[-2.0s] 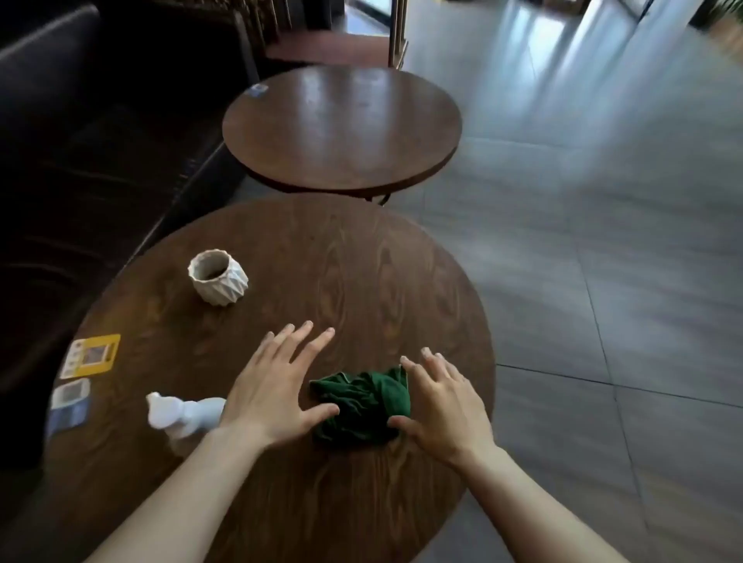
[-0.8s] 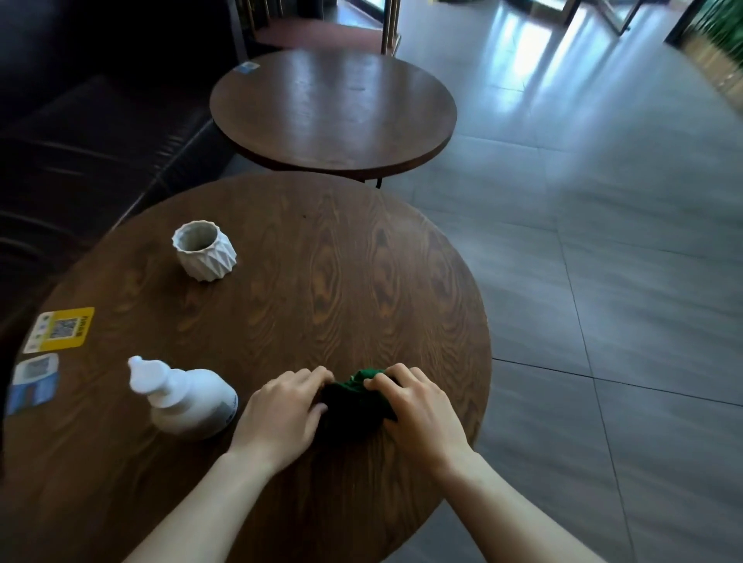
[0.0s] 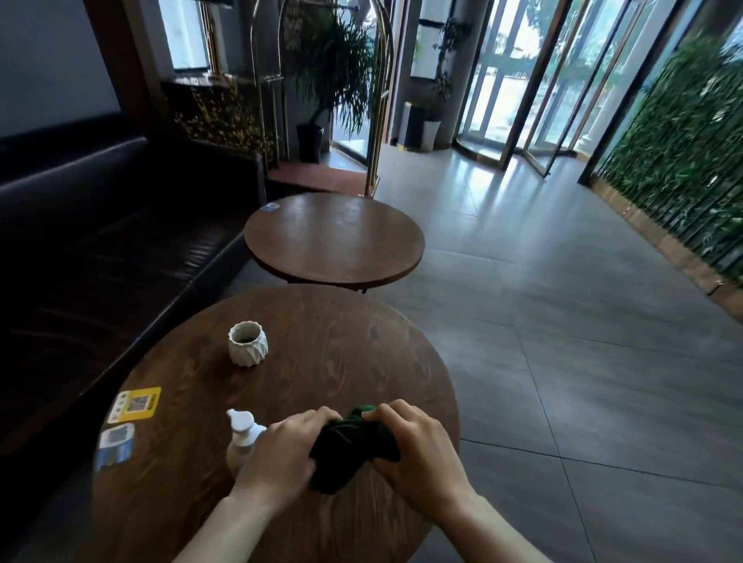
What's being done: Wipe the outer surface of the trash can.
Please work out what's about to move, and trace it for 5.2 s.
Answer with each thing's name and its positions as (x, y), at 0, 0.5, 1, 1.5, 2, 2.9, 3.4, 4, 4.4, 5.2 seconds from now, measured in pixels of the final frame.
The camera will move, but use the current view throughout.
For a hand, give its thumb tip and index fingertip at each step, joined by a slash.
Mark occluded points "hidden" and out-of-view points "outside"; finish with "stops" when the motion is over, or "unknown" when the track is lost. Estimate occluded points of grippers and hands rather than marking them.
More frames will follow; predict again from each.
green rag: (351, 447) (295, 498) outside outside hidden outside outside outside outside outside
left hand: (309, 454)/(341, 422) (243, 495)/(289, 457) outside outside unknown
right hand: (367, 455)/(361, 415) (348, 501)/(335, 444) outside outside unknown

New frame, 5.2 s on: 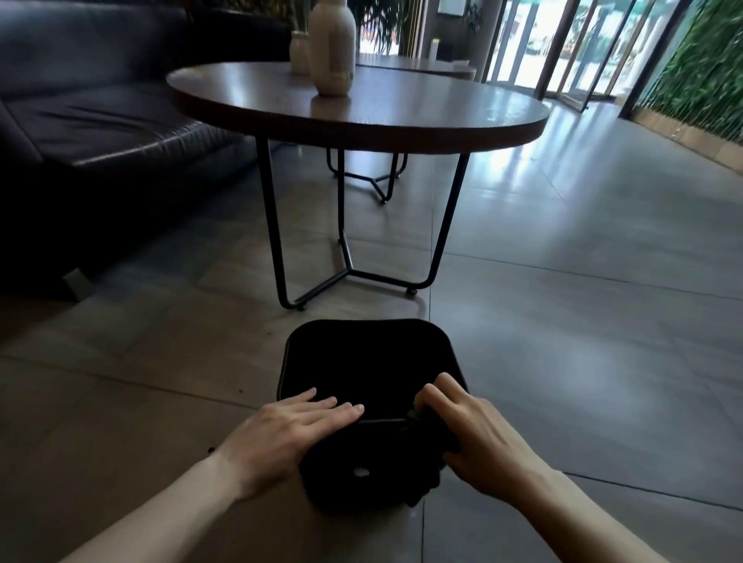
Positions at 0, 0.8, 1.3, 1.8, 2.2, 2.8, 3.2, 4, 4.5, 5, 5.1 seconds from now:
green rag: (427, 441) (404, 374) (413, 437) (411, 370) (400, 516) (394, 516) (405, 414) (404, 532) (405, 459) (404, 389) (409, 456)
black trash can: (369, 409) (372, 458) (371, 461) (375, 459) (378, 456) (379, 456) (374, 459) (386, 460) stops
left hand: (314, 423)/(361, 405) (335, 436)/(349, 348) (327, 413)/(347, 341) (333, 424)/(345, 341) (332, 425)/(344, 340) (333, 424)/(347, 342) (330, 419)/(349, 341) (332, 426)/(357, 346) (326, 422)/(356, 348) stops
right hand: (447, 443)/(424, 413) (430, 392)/(412, 351) (331, 483)/(351, 403) (409, 403)/(411, 349) (366, 549)/(338, 539) (362, 559)/(329, 552) (372, 442)/(358, 396) outside (359, 502)/(336, 482) (378, 413)/(364, 379) (362, 500)/(338, 479)

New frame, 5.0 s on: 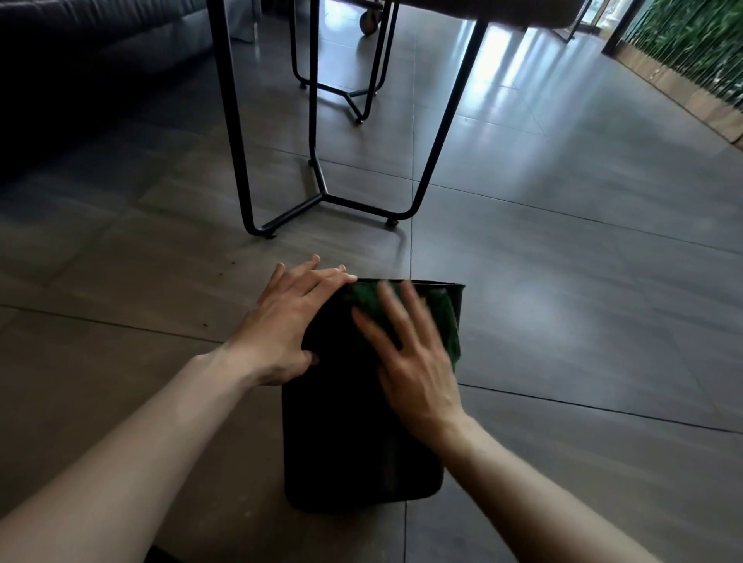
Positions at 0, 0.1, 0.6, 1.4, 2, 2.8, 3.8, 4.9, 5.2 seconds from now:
green rag: (406, 319) (407, 389) (412, 321) (403, 447) (409, 445) (411, 322) (421, 434) (479, 362) (441, 338)
black trash can: (366, 395) (366, 393) (366, 396) (374, 395) (375, 394) (372, 393) (378, 395) (350, 396) (351, 398)
left hand: (314, 351)/(351, 268) (318, 354)/(353, 270) (312, 353)/(352, 271) (323, 360)/(359, 275) (323, 359)/(360, 274) (323, 357)/(362, 271) (326, 366)/(364, 277) (291, 324)/(327, 264) (391, 362)/(410, 275)
right hand: (376, 346)/(361, 308) (355, 434)/(330, 415) (381, 351)/(363, 311) (368, 506)/(340, 509) (372, 499)/(350, 502) (397, 357)/(381, 333) (374, 485)/(367, 487) (460, 339)/(436, 323) (413, 315)/(397, 287)

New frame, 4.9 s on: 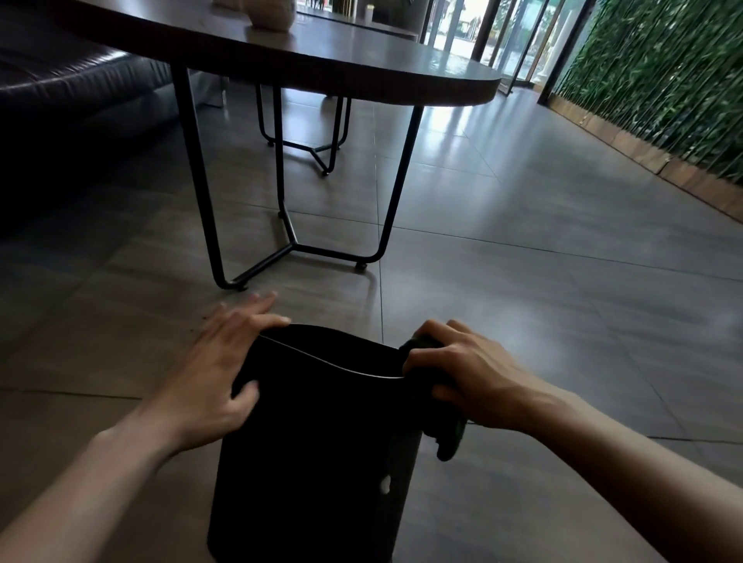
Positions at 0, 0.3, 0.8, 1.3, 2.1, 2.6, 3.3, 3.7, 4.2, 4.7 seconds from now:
green rag: (439, 400) (401, 381) (327, 333) (308, 451) (299, 351) (310, 399) (308, 388) (294, 503) (293, 404) (309, 353)
black trash can: (319, 447) (318, 450) (292, 444) (291, 431) (285, 442) (280, 440) (279, 444) (281, 434) (279, 448) (286, 453)
left hand: (259, 380)/(291, 320) (354, 410)/(365, 326) (287, 343)/(306, 299) (278, 336)/(298, 298) (265, 337)/(288, 298) (260, 335)/(279, 295) (253, 339)/(271, 299) (253, 339)/(269, 299) (263, 339)/(283, 301) (272, 344)/(299, 305)
right hand: (420, 380)/(397, 366) (373, 362)/(358, 337) (327, 358)/(337, 300) (316, 475)/(283, 456) (321, 354)/(313, 305) (319, 424)/(303, 416) (300, 423)/(279, 399) (275, 562)/(249, 535) (282, 459)/(255, 440) (310, 351)/(299, 312)

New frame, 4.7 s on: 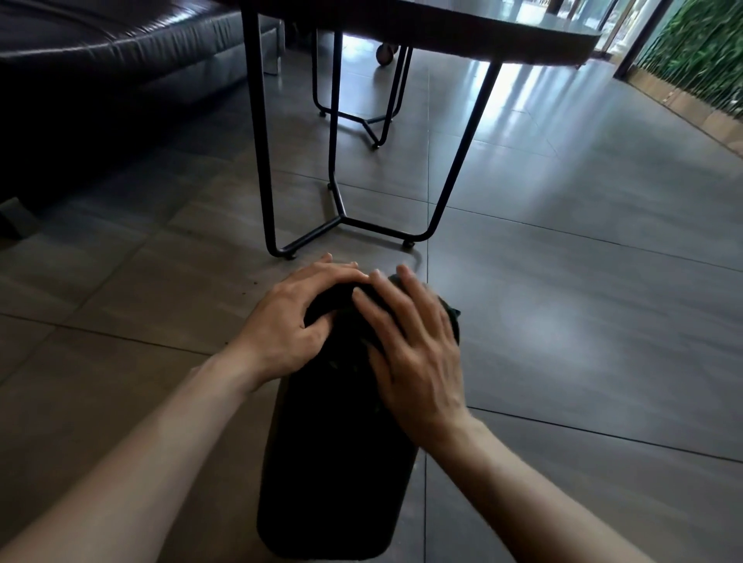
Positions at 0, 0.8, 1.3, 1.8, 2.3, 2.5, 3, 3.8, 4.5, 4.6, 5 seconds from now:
green rag: (371, 325) (357, 441) (364, 367) (373, 321) (355, 337) (341, 389) (355, 342) (472, 328) (458, 378) (458, 373) (432, 391)
black trash can: (344, 423) (345, 412) (340, 419) (341, 421) (335, 422) (331, 421) (331, 424) (311, 415) (352, 396) (352, 396) (349, 424)
left hand: (333, 313)/(364, 275) (324, 312)/(348, 272) (326, 307)/(348, 270) (333, 310)/(357, 272) (320, 311)/(340, 272) (309, 306)/(329, 270) (311, 310)/(334, 272) (342, 337)/(309, 299) (338, 301)/(334, 269) (373, 329)/(373, 281) (363, 320)/(385, 285)
right hand: (372, 323)/(364, 282) (340, 478)/(310, 462) (352, 398)/(336, 368) (376, 328)/(370, 291) (382, 337)/(375, 298) (333, 418)/(313, 392) (340, 360)/(331, 321) (469, 316)/(472, 282) (422, 331)/(418, 320) (413, 320)/(408, 309) (402, 329)/(396, 317)

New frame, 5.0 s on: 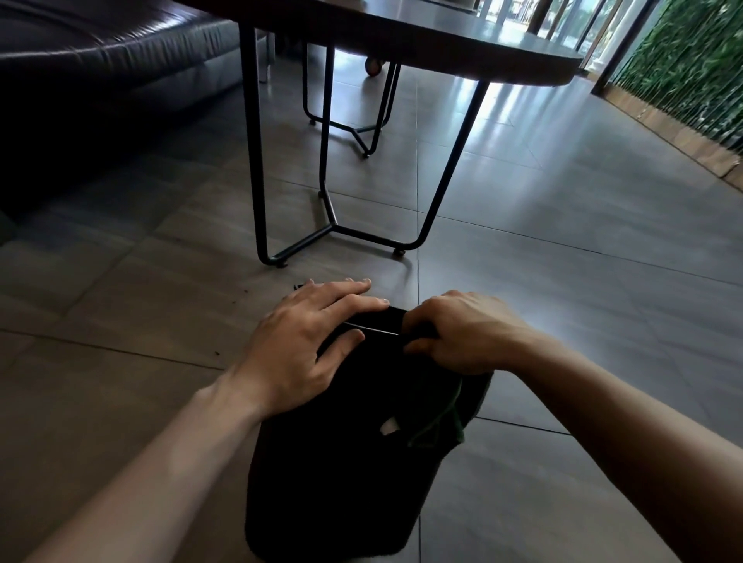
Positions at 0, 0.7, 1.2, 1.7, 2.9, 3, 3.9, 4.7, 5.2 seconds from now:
green rag: (430, 400) (355, 371) (337, 502) (322, 509) (365, 390) (368, 445) (427, 351) (342, 448) (362, 405)
black trash can: (348, 435) (343, 467) (353, 459) (355, 464) (374, 456) (375, 458) (382, 452) (386, 441) (392, 437)
left hand: (362, 331)/(383, 297) (318, 383)/(348, 333) (321, 399)/(334, 343) (318, 401)/(334, 345) (300, 395)/(354, 340) (308, 407)/(352, 342) (321, 412)/(355, 338) (323, 393)/(358, 333) (331, 390)/(365, 328)
right hand: (399, 340)/(393, 327) (363, 388)/(374, 365) (350, 534)/(317, 521) (336, 561)/(315, 555) (338, 436)/(320, 396) (338, 510)/(317, 486) (433, 388)/(446, 340) (339, 490)/(308, 467) (362, 444)/(343, 414)

